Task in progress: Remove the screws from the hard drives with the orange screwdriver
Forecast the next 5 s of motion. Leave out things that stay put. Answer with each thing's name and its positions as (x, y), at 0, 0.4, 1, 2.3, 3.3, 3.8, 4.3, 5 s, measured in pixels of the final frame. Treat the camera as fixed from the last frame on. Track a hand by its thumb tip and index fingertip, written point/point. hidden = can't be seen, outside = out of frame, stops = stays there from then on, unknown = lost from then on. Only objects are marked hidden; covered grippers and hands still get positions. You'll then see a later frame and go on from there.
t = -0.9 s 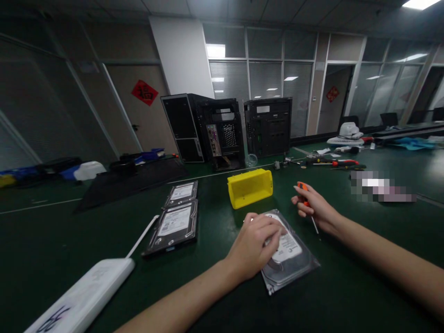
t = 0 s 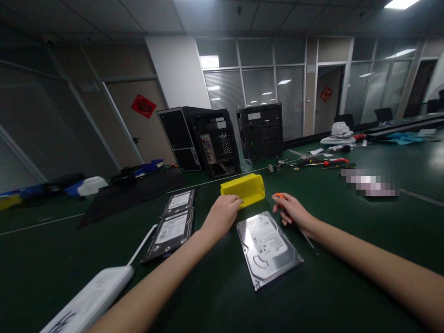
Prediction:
left hand: (237, 208)/(245, 205) (245, 206)/(245, 199) (243, 206)/(244, 208) (264, 290)/(267, 271) (260, 290)/(260, 269) (259, 280)/(260, 269) stops
right hand: (274, 197)/(273, 197) (271, 199)/(270, 198) (270, 202)/(268, 200) (270, 205)/(268, 203) stops

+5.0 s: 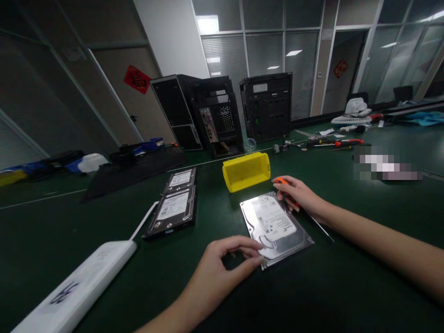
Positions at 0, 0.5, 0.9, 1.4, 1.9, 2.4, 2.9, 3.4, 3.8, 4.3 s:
left hand: (264, 259)/(265, 250) (263, 257)/(264, 245) (266, 257)/(264, 238) (265, 261)/(260, 239) (271, 275)/(265, 265) (267, 264)/(265, 264) (268, 270)/(265, 263) (268, 274)/(264, 261) (267, 267)/(264, 263) (267, 277)/(263, 263)

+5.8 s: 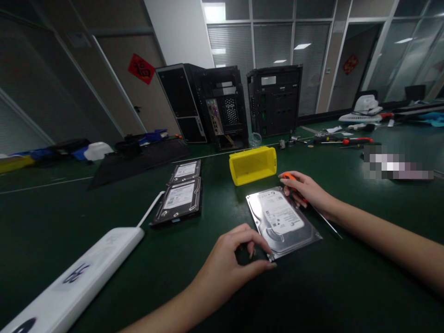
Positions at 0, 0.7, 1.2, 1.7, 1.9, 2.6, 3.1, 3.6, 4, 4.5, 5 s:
orange and black screwdriver: (305, 197) (305, 198) (310, 182) (288, 198) (288, 198) (288, 201) (269, 203) (275, 209) stops
right hand: (283, 181)/(279, 178) (283, 180)/(279, 177) (311, 148)/(297, 150) (288, 180)/(283, 162) (290, 181)/(284, 161) (288, 193)/(283, 164) (260, 209)/(253, 157) (279, 211)/(266, 157) (278, 212)/(265, 153) (279, 215)/(269, 156) (280, 214)/(270, 155)

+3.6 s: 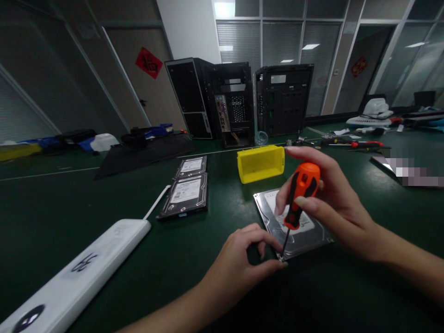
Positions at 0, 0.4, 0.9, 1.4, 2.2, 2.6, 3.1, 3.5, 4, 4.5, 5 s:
right hand: (300, 207)/(289, 151) (301, 208)/(288, 147) (302, 211)/(293, 150) (303, 210)/(294, 149) (300, 212)/(294, 149) (299, 214)/(294, 154) (292, 208)/(297, 164) (293, 207)/(286, 157) (292, 196)/(292, 165) (299, 186)/(278, 155) (297, 188)/(285, 153)

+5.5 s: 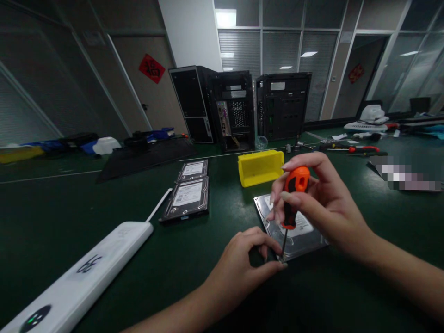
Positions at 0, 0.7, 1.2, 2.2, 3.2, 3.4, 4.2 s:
right hand: (288, 202)/(289, 173) (298, 193)/(281, 169) (285, 204)/(290, 170) (291, 198)/(290, 161) (292, 200)/(296, 171) (299, 190)/(288, 162) (297, 189)/(290, 150)

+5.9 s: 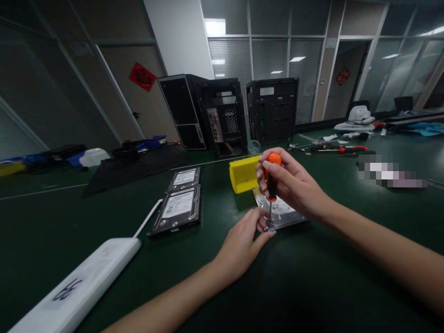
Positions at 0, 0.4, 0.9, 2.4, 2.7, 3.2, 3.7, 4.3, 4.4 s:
orange and black screwdriver: (272, 185) (270, 185) (273, 182) (278, 174) stops
silver hard drive: (280, 206) (279, 206) (280, 206) (277, 197) stops
left hand: (274, 233)/(272, 223) (274, 235)/(271, 220) (279, 235)/(273, 222) (280, 224)/(278, 215) (278, 223)/(278, 214) stops
right hand: (269, 167)/(264, 163) (274, 154)/(254, 155) (272, 159)/(264, 160) (277, 151)/(269, 152) (276, 153)/(271, 152) (277, 155)/(266, 145) (273, 158)/(272, 152) stops

